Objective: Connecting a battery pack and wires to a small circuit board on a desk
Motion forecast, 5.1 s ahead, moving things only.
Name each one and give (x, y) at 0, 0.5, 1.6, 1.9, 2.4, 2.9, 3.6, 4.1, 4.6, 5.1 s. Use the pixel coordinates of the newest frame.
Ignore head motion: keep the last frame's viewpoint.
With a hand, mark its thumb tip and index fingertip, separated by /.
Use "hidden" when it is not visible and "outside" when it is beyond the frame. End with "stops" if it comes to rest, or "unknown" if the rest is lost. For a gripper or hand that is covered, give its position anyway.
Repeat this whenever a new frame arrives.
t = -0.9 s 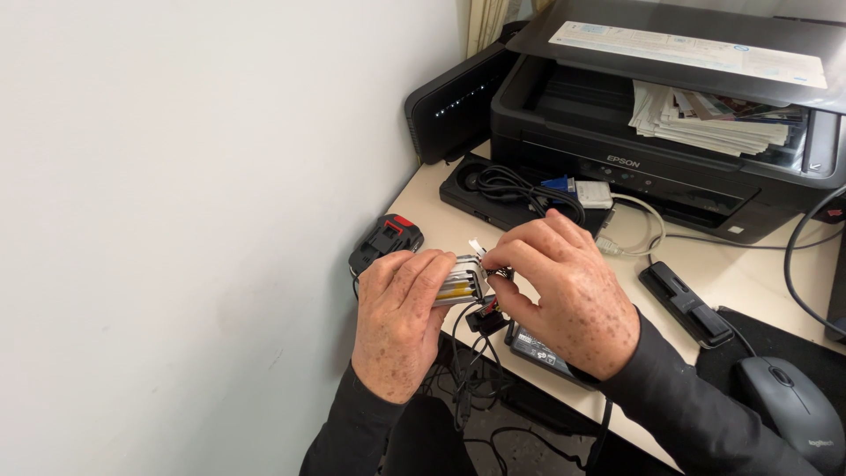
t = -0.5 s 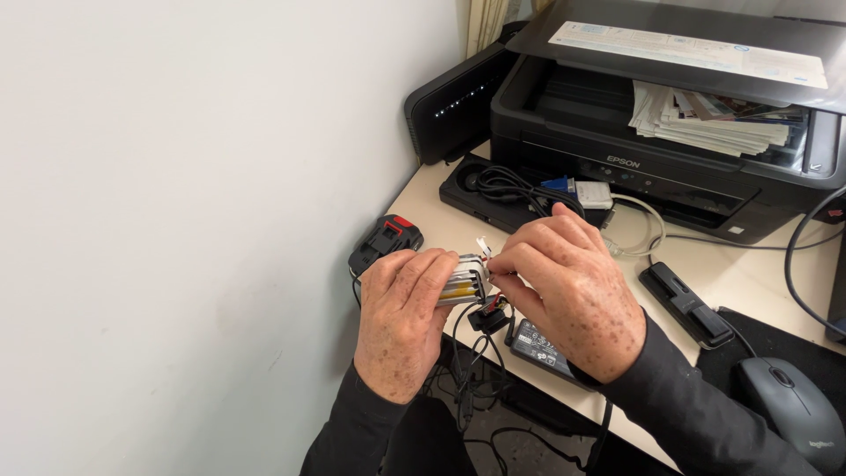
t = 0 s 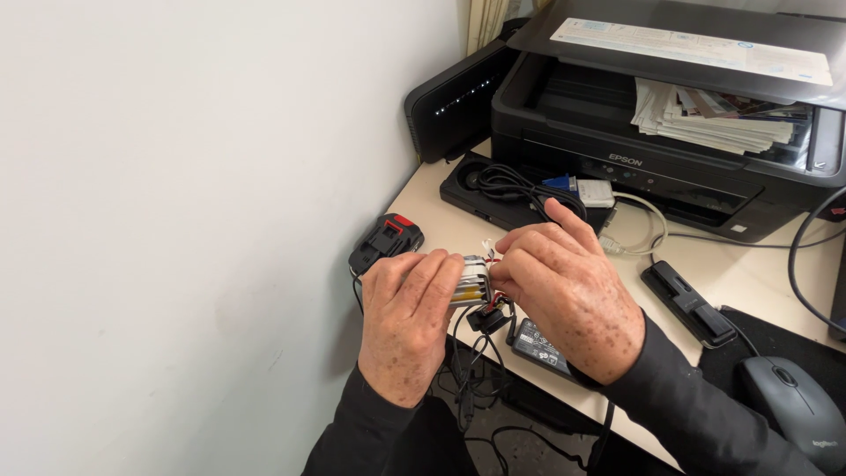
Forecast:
silver battery cell pack: (457, 280) (457, 280) (454, 283) (453, 281) (459, 275) (476, 272) (461, 270) (468, 281) stops
black power adapter brick: (551, 354) (551, 354) (551, 354) (551, 354) (551, 354) (551, 354) (551, 354) (561, 350) (590, 347) (570, 355)
left hand: (437, 270)/(459, 259) (440, 269)/(455, 254) (444, 264)/(457, 265) (439, 265)/(452, 263) (458, 279)/(458, 255) (455, 288)/(478, 257) (453, 280)/(461, 257) (462, 287)/(469, 254) stops
right hand: (494, 275)/(509, 282) (494, 280)/(496, 268) (496, 277)/(497, 280) (488, 276)/(488, 277) (504, 293)/(503, 264) (527, 262)/(525, 233) (539, 291)/(535, 263) (566, 380)/(570, 333) (592, 373)/(600, 328) (556, 373)/(570, 319)

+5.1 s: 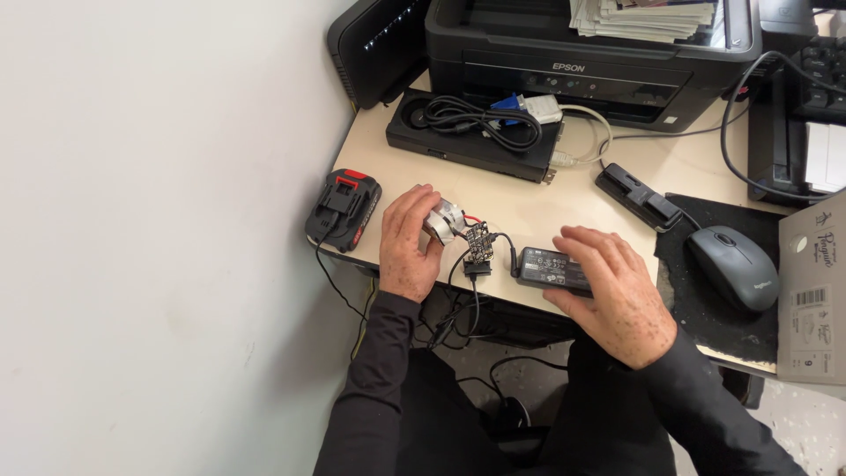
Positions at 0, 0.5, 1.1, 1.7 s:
right hand: (546, 292)/(551, 238) (484, 255)/(474, 199) (482, 253)/(466, 196) (482, 252)/(466, 199)

